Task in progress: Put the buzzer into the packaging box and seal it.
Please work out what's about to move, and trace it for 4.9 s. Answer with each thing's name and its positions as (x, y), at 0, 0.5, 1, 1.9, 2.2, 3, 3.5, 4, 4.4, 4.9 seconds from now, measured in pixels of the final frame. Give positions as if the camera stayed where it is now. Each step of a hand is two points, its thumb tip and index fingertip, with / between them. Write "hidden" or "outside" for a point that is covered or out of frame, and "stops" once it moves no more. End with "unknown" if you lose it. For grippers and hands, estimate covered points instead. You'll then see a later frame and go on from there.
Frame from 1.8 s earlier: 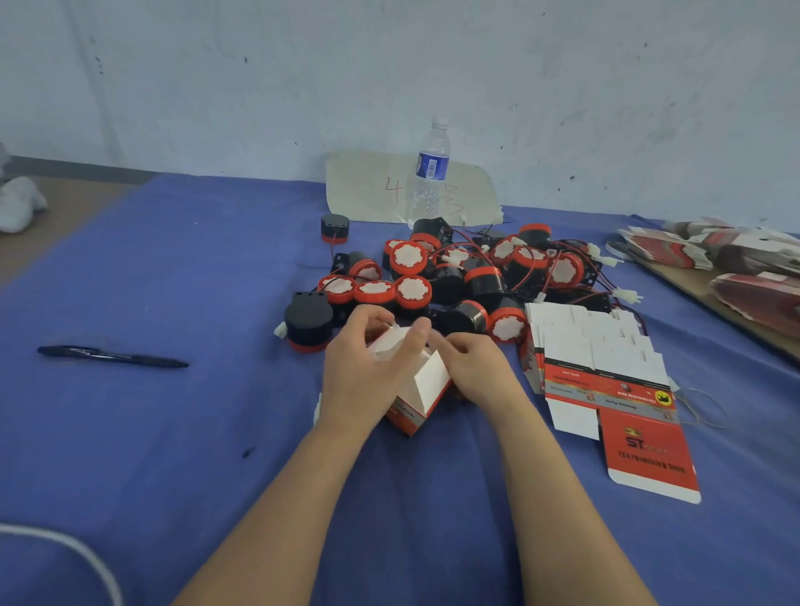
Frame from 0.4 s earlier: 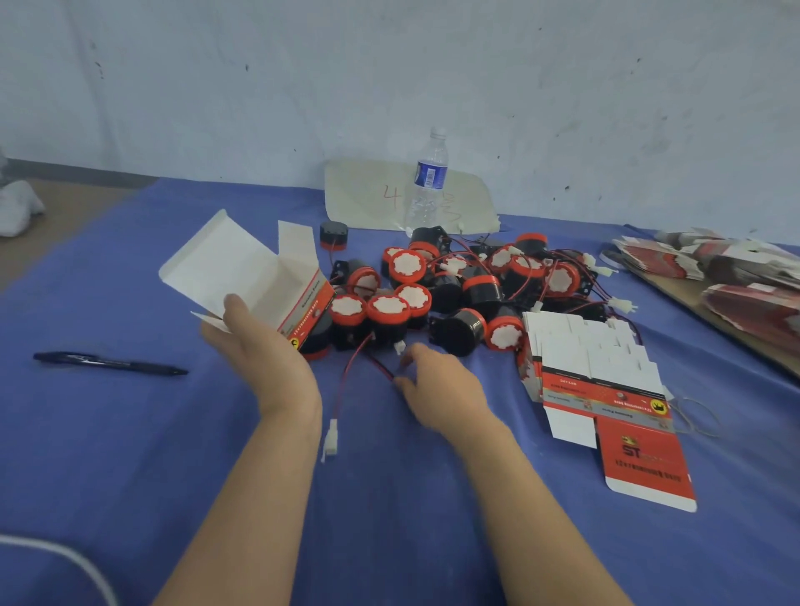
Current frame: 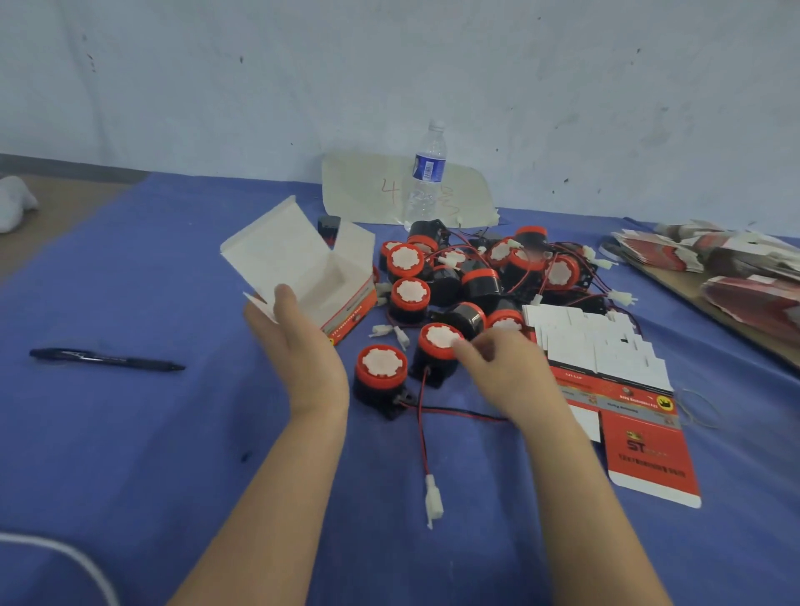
red and white packaging box: (328, 297) (327, 301) (386, 357) (387, 354) (381, 348) (401, 357) (389, 346) (395, 355) stops
red and black buzzer: (380, 374) (427, 303) (400, 308) (365, 345) (363, 342) (382, 349) (378, 346) (382, 349) stops
red and black buzzer: (438, 349) (438, 349) (438, 349) (438, 349) (435, 335) (414, 293) stops
left hand: (277, 288)/(279, 276) (281, 289)/(288, 283) (350, 296)/(379, 320) (345, 333)/(353, 328) (361, 333)/(347, 321) (382, 334)/(367, 319) (385, 341)/(374, 335) (385, 341)/(374, 330) (383, 335)/(373, 321) (384, 335)/(371, 321)
right hand: (454, 339)/(467, 357) (396, 297)/(422, 303) (389, 329)/(400, 248) (456, 357)/(467, 343) (414, 349)/(440, 310) (472, 270)/(459, 251) (382, 344)/(379, 336) (376, 352)/(399, 356) (421, 297)/(416, 286) (421, 317)/(433, 325)

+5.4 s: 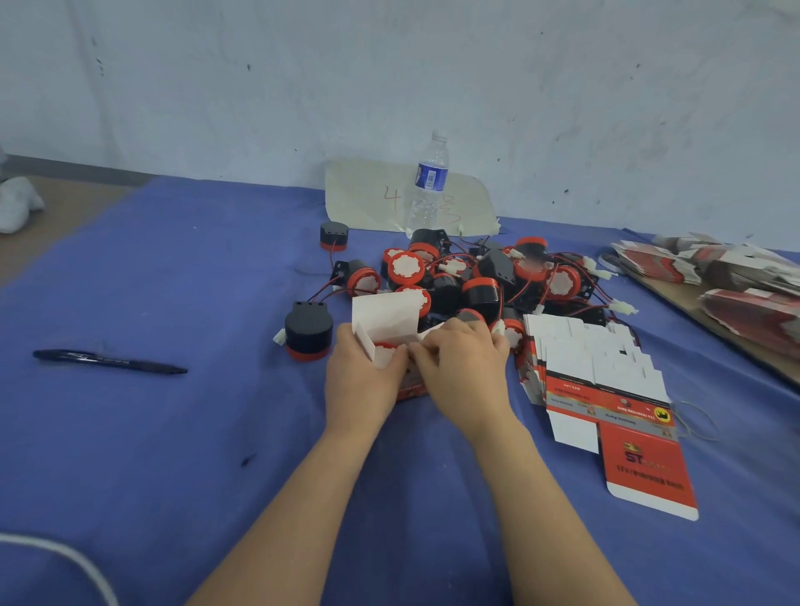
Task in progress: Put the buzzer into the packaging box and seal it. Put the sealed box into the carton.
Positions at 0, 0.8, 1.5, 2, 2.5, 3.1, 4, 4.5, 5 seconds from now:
red and white packaging box: (402, 362) (406, 367) (404, 372) (415, 370) (418, 373) (416, 363) outside hidden hidden
left hand: (405, 342)/(372, 329) (394, 343)/(375, 333) (375, 344)/(371, 315) (418, 364)/(415, 344) (409, 365)/(424, 343) (402, 357)/(376, 310) (770, 200)/(762, 185) outside (591, 411)/(575, 393)
right hand: (415, 335)/(420, 352) (417, 340)/(462, 313) (408, 356)/(398, 351) (427, 372)/(410, 330) (432, 351)/(412, 340) (436, 356)/(440, 327) outside unknown

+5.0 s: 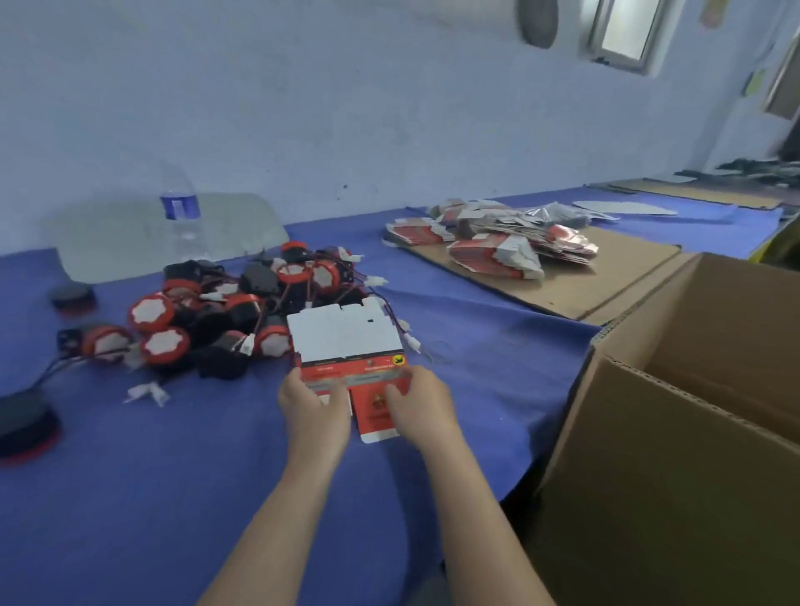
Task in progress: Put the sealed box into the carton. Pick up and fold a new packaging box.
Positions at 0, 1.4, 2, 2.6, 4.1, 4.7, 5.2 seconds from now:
red and white packaging box: (354, 370) (106, 336) (154, 371) (107, 382) (161, 371) (136, 374) (142, 381)
left hand: (337, 383)/(327, 372) (76, 341)/(68, 330) (99, 359)/(81, 341) outside/(43, 350) (102, 365)/(124, 356) (92, 401)/(88, 339) (108, 385)/(93, 352)
right hand: (393, 387)/(387, 383) (130, 329)/(138, 302) (154, 351)/(134, 342) (121, 357)/(109, 335) (175, 377)/(153, 326) (138, 344)/(128, 320) (150, 375)/(126, 351)

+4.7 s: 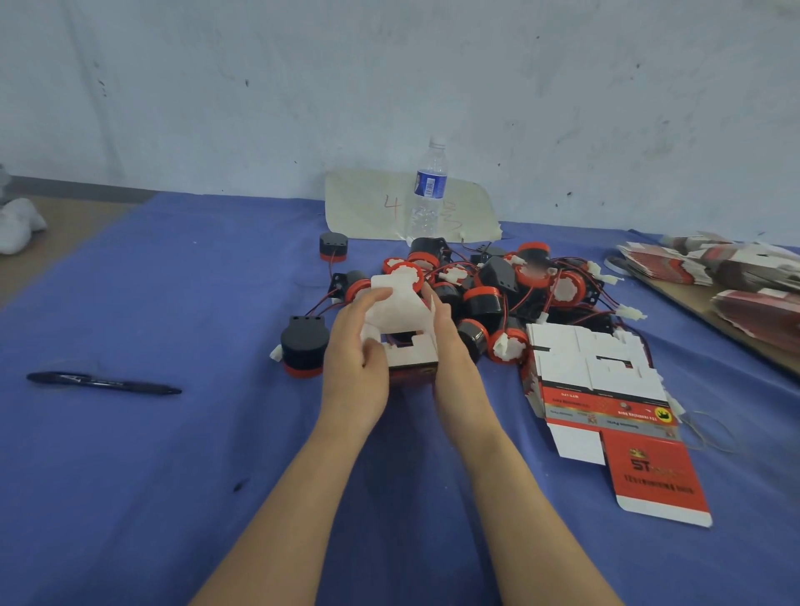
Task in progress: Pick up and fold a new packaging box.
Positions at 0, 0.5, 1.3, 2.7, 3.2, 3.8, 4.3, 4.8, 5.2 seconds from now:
red and white packaging box: (404, 335) (400, 342) (402, 334) (377, 342) (381, 372) (373, 372) (389, 380) (367, 389) (362, 389)
left hand: (369, 347)/(396, 293) (383, 337)/(377, 303) (367, 314)/(375, 284) (371, 314)/(358, 310) (310, 341)/(330, 331) (338, 302)/(347, 323) (348, 333)/(356, 327) (318, 325)/(334, 318) (311, 320)/(342, 325)
right hand: (427, 311)/(416, 283) (416, 341)/(407, 312) (402, 331)/(408, 302) (407, 345)/(391, 335) (441, 344)/(426, 333) (390, 343)/(395, 323) (414, 345)/(413, 350) (371, 393)/(359, 362) (364, 396)/(362, 356)

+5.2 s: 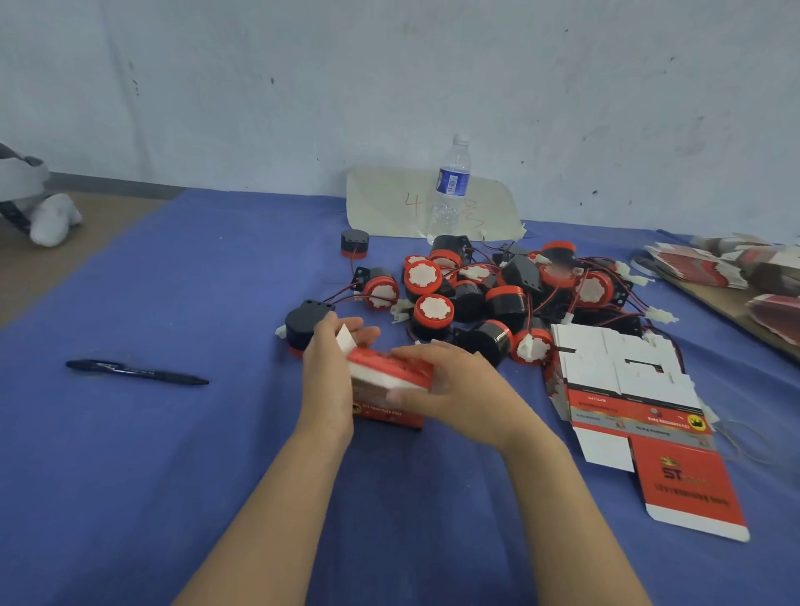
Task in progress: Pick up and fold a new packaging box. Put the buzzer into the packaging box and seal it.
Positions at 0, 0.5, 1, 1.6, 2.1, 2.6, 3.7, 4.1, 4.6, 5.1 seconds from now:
red and black buzzer: (432, 316) (432, 316) (432, 316) (432, 316) (432, 316) (432, 316) (432, 316) (432, 316) (457, 365) (448, 333)
red and white packaging box: (385, 386) (409, 416) (410, 413) (410, 379) (399, 364) (366, 344) (385, 343) (402, 385) (363, 361) (399, 369)
red and black buzzer: (485, 342) (485, 342) (497, 335) (512, 312) (492, 299) (625, 284) (382, 364) (388, 374) (349, 357) (379, 362)
left hand: (335, 315)/(366, 321) (341, 315)/(378, 335) (382, 354)/(402, 344) (363, 348)/(373, 323) (367, 336)/(363, 322) (304, 323)/(323, 315) (377, 347)/(371, 323) (350, 349)/(359, 325) (308, 341)/(316, 317) (393, 350)/(366, 330)
right hand: (387, 392)/(384, 353) (444, 364)/(438, 366) (488, 328)/(484, 302) (505, 304)/(534, 304) (495, 306)/(484, 280) (636, 268)/(620, 260) (377, 373)/(386, 340) (485, 380)/(503, 329) (450, 359)/(463, 334) (452, 368)/(450, 387)

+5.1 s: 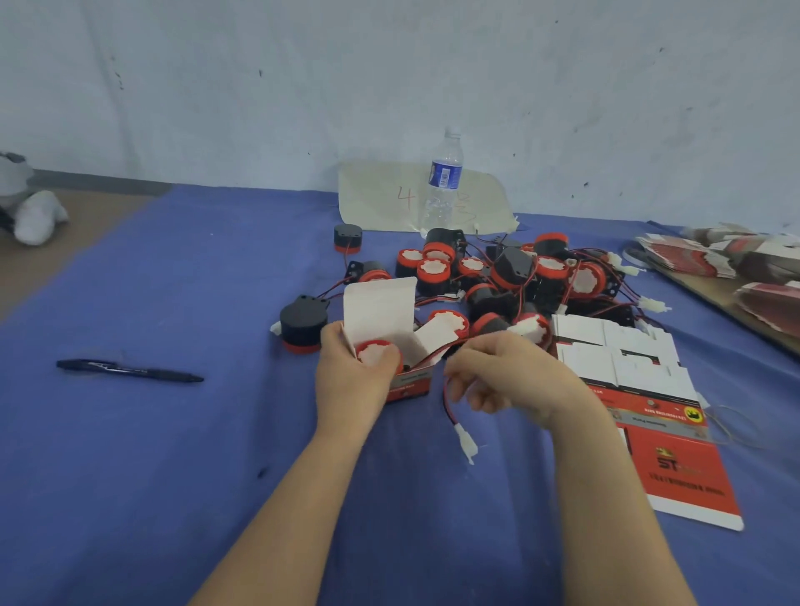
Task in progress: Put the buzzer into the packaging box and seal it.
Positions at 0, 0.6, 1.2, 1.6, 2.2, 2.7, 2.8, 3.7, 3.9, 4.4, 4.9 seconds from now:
red and white packaging box: (395, 362) (403, 365) (401, 362) (401, 361) (405, 361) (408, 361) (408, 360) (411, 361) (411, 361) (413, 360) (407, 358)
red and black buzzer: (376, 355) (385, 355) (385, 354) (384, 354) (385, 354) (388, 353) (388, 353) (391, 354) stops
left hand: (389, 344)/(362, 324) (400, 346)/(371, 323) (402, 345)/(373, 326) (404, 345)/(374, 323) (402, 346)/(373, 323) (403, 347)/(376, 326) (404, 348)/(378, 329) (406, 348)/(378, 329) (406, 348)/(378, 331) (409, 347)/(377, 327) (417, 343)/(381, 333)
right hand: (449, 361)/(447, 379) (436, 304)/(438, 273) (421, 321)/(427, 312) (434, 331)/(421, 314) (439, 344)/(433, 336) (443, 327)/(452, 335) (447, 324)/(448, 329) (448, 346)/(446, 349) (449, 353)/(443, 349) (453, 323)/(451, 327) (436, 334)/(424, 326)

